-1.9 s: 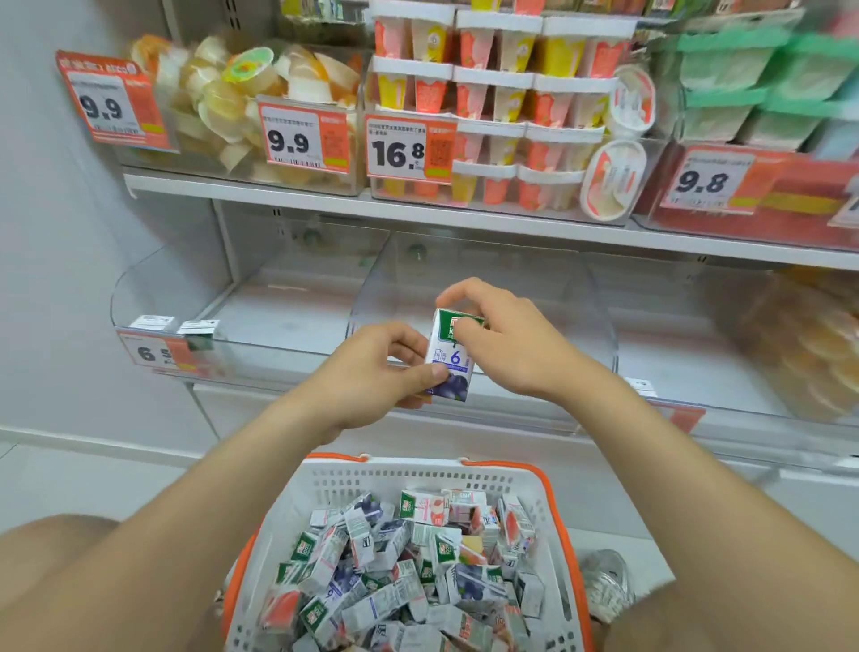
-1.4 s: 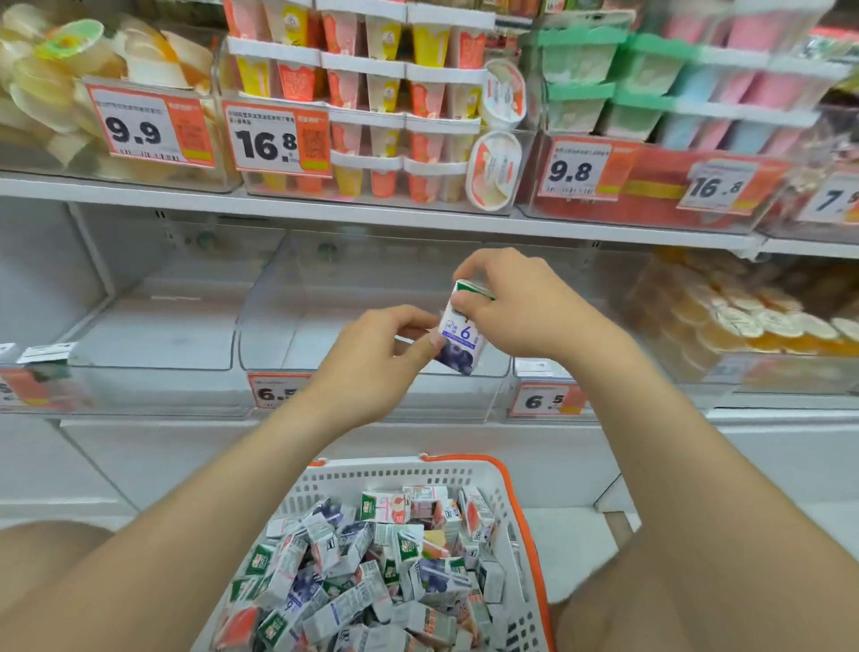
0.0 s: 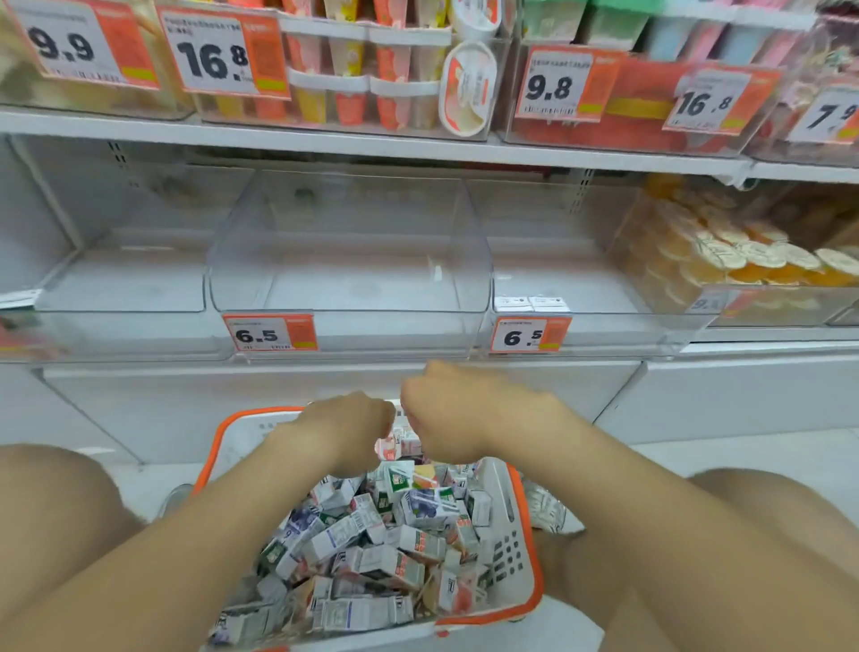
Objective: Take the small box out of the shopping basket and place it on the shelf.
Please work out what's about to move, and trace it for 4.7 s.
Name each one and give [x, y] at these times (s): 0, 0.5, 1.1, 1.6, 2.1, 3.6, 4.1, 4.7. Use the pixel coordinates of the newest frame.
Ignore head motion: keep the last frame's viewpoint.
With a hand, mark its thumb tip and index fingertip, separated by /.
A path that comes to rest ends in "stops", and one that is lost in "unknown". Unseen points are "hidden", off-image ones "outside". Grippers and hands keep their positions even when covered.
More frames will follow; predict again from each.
orange juice carton: hidden hidden [406, 470] [339, 429] [279, 251] [255, 306] stops
purple grape juice carton: [429, 505] [429, 505] [429, 471] [395, 431] [336, 290] [428, 254] [597, 292] [576, 325]
left hand: [369, 445]/[377, 432] [332, 487]/[341, 473] [400, 483]/[404, 451] [368, 380]/[329, 398] [287, 215]/[284, 224] [422, 263]/[425, 235] [504, 317]/[540, 287] [484, 334]/[529, 297]
right hand: [444, 414]/[437, 423] [431, 469]/[423, 459] [439, 491]/[448, 472] [355, 401]/[404, 387] [305, 238]/[353, 259] [424, 232]/[415, 202] [604, 294]/[599, 275] [590, 299]/[569, 302]

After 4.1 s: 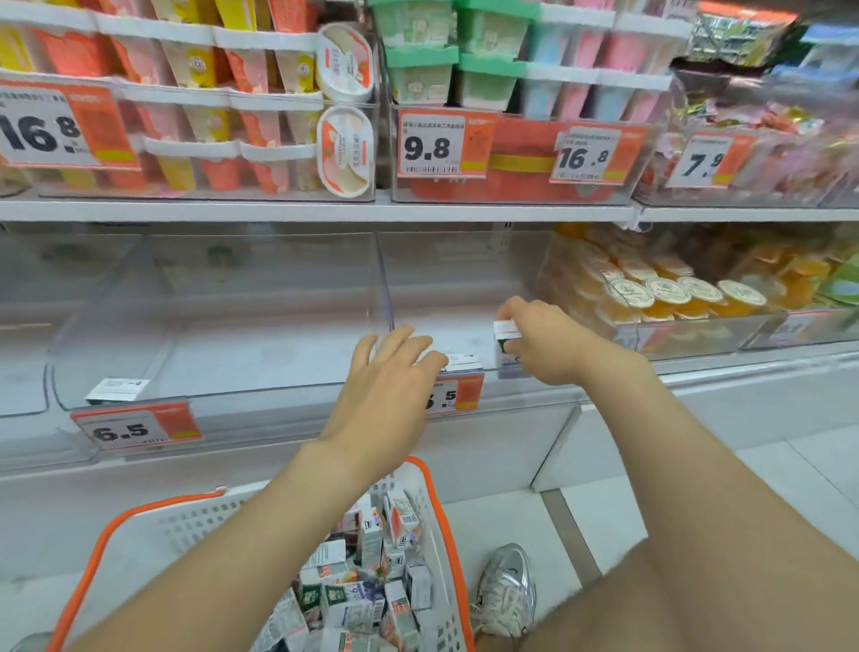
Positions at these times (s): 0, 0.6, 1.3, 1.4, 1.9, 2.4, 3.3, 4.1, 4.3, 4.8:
purple grape juice carton: [509, 345] [493, 380] stops
orange juice carton: hidden hidden outside outside outside [258, 593] [124, 335] [173, 404] [170, 398] [165, 394]
orange juice carton: hidden hidden hidden hidden hidden [314, 596] [207, 331] [218, 406] [213, 413] [216, 406]
left hand: [407, 384]/[443, 348] [390, 403]/[435, 358] [266, 621]/[289, 606] outside/[286, 644] outside/[289, 648] [257, 557]/[264, 550] [104, 324]/[126, 301] [136, 416]/[174, 376] [131, 417]/[169, 359] [230, 602]/[229, 593]
right hand: [514, 348]/[509, 327] [502, 354]/[485, 355] [382, 562]/[376, 571] [386, 568]/[382, 582] [341, 647]/[331, 610] [321, 577]/[337, 570] [217, 336]/[223, 309] [217, 373]/[200, 380] [197, 375]/[212, 370] [327, 529]/[327, 547]

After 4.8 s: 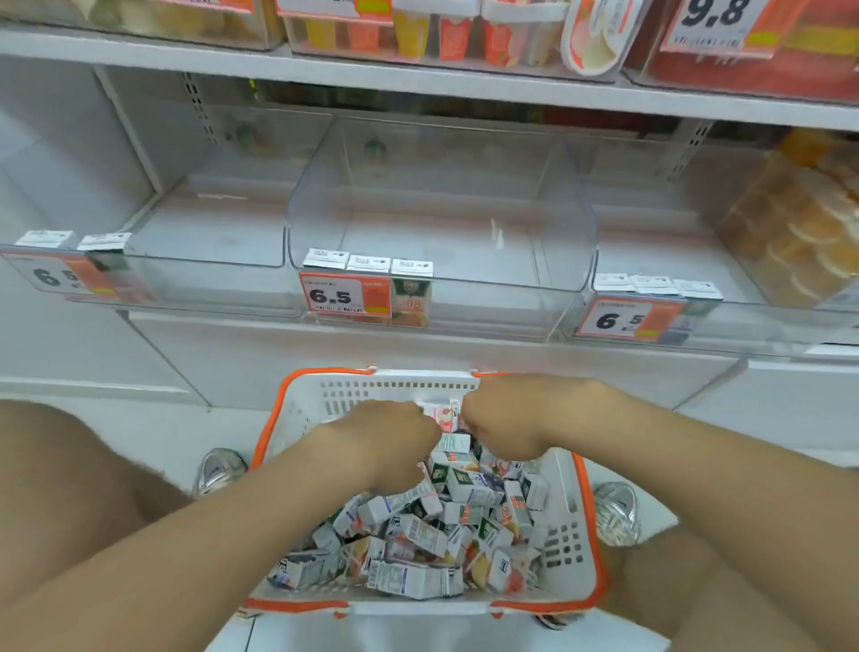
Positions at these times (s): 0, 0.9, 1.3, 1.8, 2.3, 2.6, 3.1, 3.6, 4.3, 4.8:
purple grape juice carton: hidden [395, 479] [389, 475] [413, 427] [458, 415] [482, 406] [565, 352] [746, 243] [810, 236] [783, 283]
purple grape juice carton: hidden hidden [455, 475] [475, 431] [510, 436] [521, 427] [619, 338] [774, 284] [729, 316] [729, 316]
left hand: [413, 456]/[408, 449] [394, 487]/[394, 464] [391, 459]/[382, 449] [436, 386]/[427, 392] [476, 398]/[461, 378] [491, 408]/[483, 368] [591, 314]/[540, 303] [731, 220]/[748, 207] [797, 204]/[795, 178] [651, 305]/[660, 276]
right hand: [502, 418]/[508, 432] [485, 499]/[459, 482] [478, 518]/[457, 479] [443, 392]/[461, 375] [472, 424]/[488, 382] [496, 417]/[499, 374] [619, 294]/[594, 282] [783, 280]/[761, 248] [785, 243]/[816, 186] [810, 295]/[789, 249]

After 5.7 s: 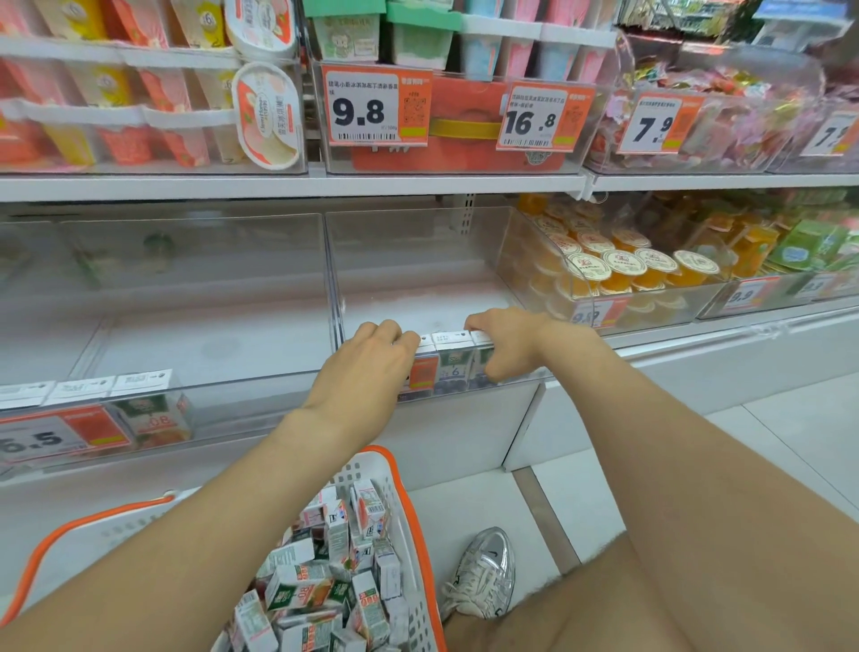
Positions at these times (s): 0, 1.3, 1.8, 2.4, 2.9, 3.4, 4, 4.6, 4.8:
purple grape juice carton: [483, 356] [516, 353] stops
pink peach juice carton: hidden [249, 627] [233, 645] [145, 534] [5, 487] outside outside outside outside
pink peach juice carton: hidden hidden [322, 646] [222, 514] [85, 444] outside outside outside outside
left hand: [370, 374]/[406, 339] outside [230, 648]/[225, 619] [86, 603]/[119, 539] outside outside outside outside outside
right hand: [492, 374]/[470, 346] outside outside/[305, 621] [171, 485]/[190, 493] [18, 482]/[51, 464] outside outside outside outside

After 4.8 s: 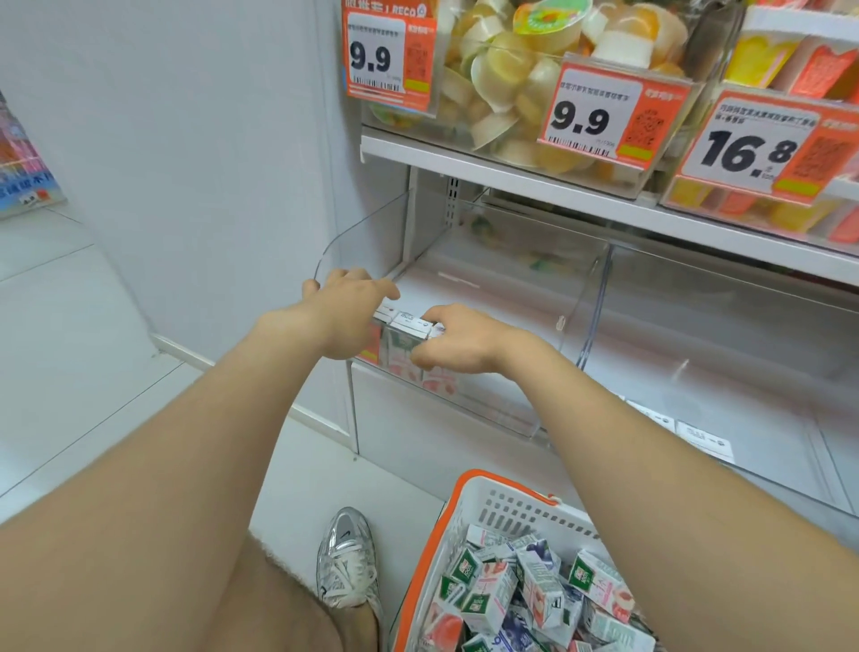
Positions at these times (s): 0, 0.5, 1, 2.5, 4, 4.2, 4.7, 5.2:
purple grape juice carton: hidden hidden [533, 648] [651, 643] outside outside outside outside
left hand: [361, 327]/[396, 291] [464, 456]/[452, 449] [494, 631]/[505, 628] outside/[635, 612] outside outside outside outside
right hand: [418, 363]/[419, 347] [523, 420]/[501, 403] outside outside/[735, 635] outside outside outside outside

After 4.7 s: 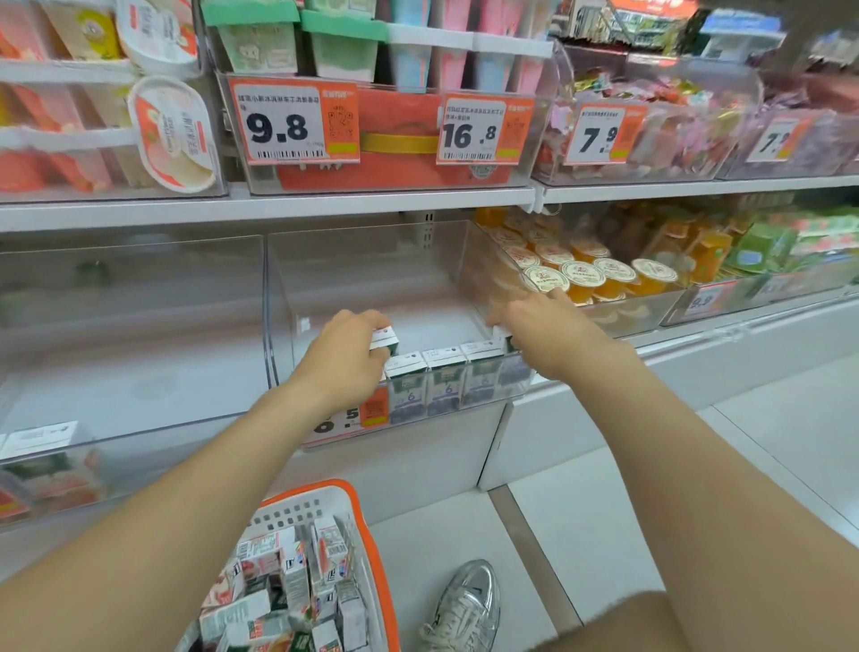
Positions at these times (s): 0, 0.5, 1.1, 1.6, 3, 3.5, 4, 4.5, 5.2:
purple grape juice carton: [384, 341] [376, 346] [339, 351] [300, 363] [311, 362] stops
orange juice carton: hidden hidden hidden hidden hidden hidden outside outside [115, 455]
left hand: [382, 344]/[387, 318] [337, 339]/[369, 326] [307, 398]/[300, 363] [304, 397]/[263, 313] outside outside [48, 613]/[96, 630] outside outside
right hand: [539, 334]/[488, 318] [434, 333]/[418, 322] [331, 347]/[326, 335] [308, 359]/[314, 355] outside/[296, 630] outside outside/[136, 592] outside [130, 413]/[99, 403]

